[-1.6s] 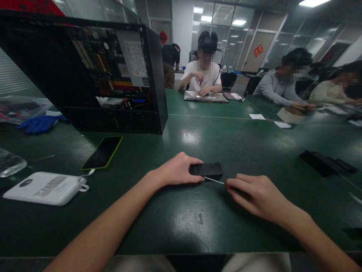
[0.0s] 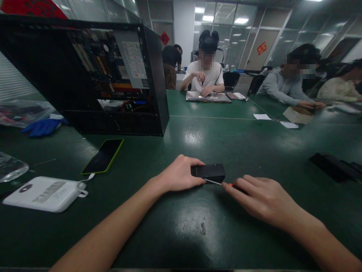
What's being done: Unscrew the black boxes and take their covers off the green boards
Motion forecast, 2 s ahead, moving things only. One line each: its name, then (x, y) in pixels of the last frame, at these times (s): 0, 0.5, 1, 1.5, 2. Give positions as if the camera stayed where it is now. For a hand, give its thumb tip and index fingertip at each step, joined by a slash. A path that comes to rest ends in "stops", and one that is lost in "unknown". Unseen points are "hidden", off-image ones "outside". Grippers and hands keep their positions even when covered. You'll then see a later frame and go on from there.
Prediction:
orange and black screwdriver: (225, 184) (218, 180) (213, 180) (212, 179) (219, 169)
black box cover: (208, 170) (209, 170) (208, 171) (209, 170) (201, 148)
left hand: (205, 182)/(208, 169) (206, 182)/(208, 169) (206, 183)/(207, 168) (207, 182)/(208, 169) (197, 150)/(197, 159)
right hand: (238, 193)/(227, 186) (228, 187)/(219, 183) (225, 187)/(217, 182) (224, 187)/(216, 181) (232, 179)/(223, 171)

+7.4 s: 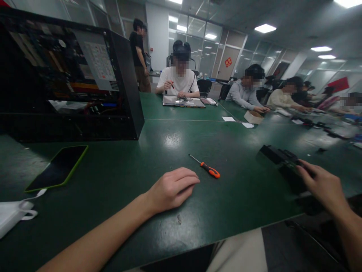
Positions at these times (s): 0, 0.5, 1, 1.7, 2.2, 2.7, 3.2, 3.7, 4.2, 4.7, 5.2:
black box cover: (291, 161) (293, 171) (290, 170) (286, 170) (287, 173) (285, 168) stops
black box cover: (273, 153) (273, 153) (273, 153) (273, 153) (273, 153) (273, 153) (273, 153) (270, 151) (268, 149) (220, 145) (189, 170)
black box base with green board: (271, 156) (271, 156) (271, 156) (271, 156) (271, 156) (271, 156) (271, 156) (269, 155) (268, 153) (219, 151) (189, 176)
left hand: (192, 186)/(201, 184) (191, 184)/(200, 183) (191, 185)/(200, 184) (192, 187)/(200, 187) (194, 191)/(201, 190) (194, 192)/(201, 191) (193, 191)/(200, 191) (193, 191)/(201, 191) (193, 192)/(201, 191) (189, 174)/(193, 161) (189, 177)/(191, 165)
right hand: (297, 168)/(296, 161) (293, 171)/(294, 168) (292, 168)/(295, 169) (293, 168)/(296, 167) (287, 164)/(295, 171) unknown

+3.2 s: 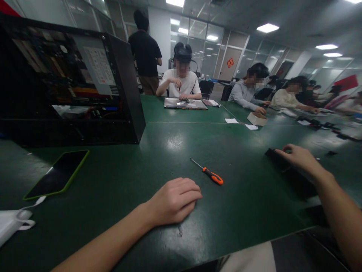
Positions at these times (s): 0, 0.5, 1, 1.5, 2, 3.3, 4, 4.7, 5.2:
orange and black screwdriver: (209, 173) (209, 173) (209, 173) (209, 173) (209, 173) (221, 153) (211, 155) (206, 148) (201, 140)
black box cover: (277, 156) (275, 155) (274, 153) (222, 150) (190, 176) (193, 180) stops
black box base with green board: (275, 160) (274, 159) (273, 157) (221, 156) (190, 183) (195, 186) stops
left hand: (195, 200)/(202, 199) (195, 200)/(203, 200) (195, 200)/(202, 199) (190, 181)/(194, 167) (190, 183)/(193, 171) (200, 190)/(199, 175) stops
right hand: (276, 151)/(282, 153) (273, 148)/(279, 154) (270, 151)/(278, 152) (223, 160)/(229, 155) (198, 183)/(200, 175) (225, 155)/(224, 141) (213, 153)/(210, 148) (200, 145)/(204, 139) (199, 141)/(202, 138)

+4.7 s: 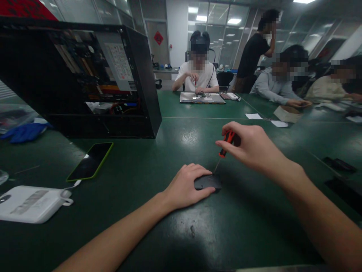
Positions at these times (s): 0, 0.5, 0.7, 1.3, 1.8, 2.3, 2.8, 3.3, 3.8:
orange and black screwdriver: (225, 149) (219, 139) (233, 139) (220, 147) (219, 146) (219, 145) (224, 153) (225, 154) (215, 164)
left hand: (214, 192)/(213, 176) (213, 191)/(214, 176) (213, 191)/(213, 175) (214, 191)/(214, 176) (213, 189)/(214, 175) (213, 190)/(214, 176) (212, 190)/(212, 175) (203, 191)/(208, 176) (203, 191)/(205, 177)
right hand: (217, 144)/(222, 137) (217, 140)/(220, 136) (230, 140)/(228, 136) (220, 149)/(216, 147) (211, 147)/(212, 141) (209, 147)/(213, 139) (221, 159)/(212, 151) (222, 159)/(220, 156) (212, 168)/(214, 167)

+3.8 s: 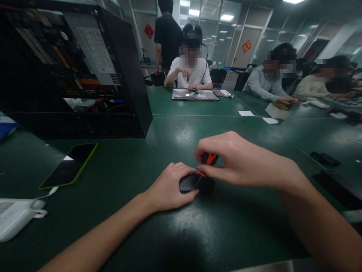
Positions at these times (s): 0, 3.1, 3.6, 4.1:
orange and black screwdriver: (206, 165) (209, 172) (212, 165) (212, 175)
black box cover: (195, 182) (204, 184) stops
right hand: (203, 169)/(206, 168) (213, 178)/(195, 176) (210, 176)/(203, 171) (212, 180)/(202, 179)

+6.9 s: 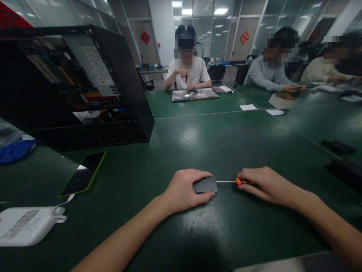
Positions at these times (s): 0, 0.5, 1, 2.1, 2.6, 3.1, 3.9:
orange and black screwdriver: (240, 181) (224, 181) (231, 187) (228, 183) (228, 185) (220, 189) (228, 179)
black box cover: (205, 185) (204, 183) (201, 179) (199, 179) (199, 179) (199, 179) (192, 163)
black box base with green board: (206, 192) (205, 190) (205, 186) (203, 187) (204, 186) (204, 186) (202, 181)
left hand: (213, 195)/(214, 177) (214, 194)/(213, 177) (202, 189)/(203, 173) (199, 191)/(199, 174) (201, 191)/(202, 173) (202, 191)/(202, 172) (190, 163)/(193, 170)
right hand: (239, 188)/(237, 185) (223, 188)/(222, 184) (233, 194)/(231, 189) (228, 188)/(227, 183) (230, 191)/(229, 186) (218, 197)/(226, 194) (225, 185)/(227, 184)

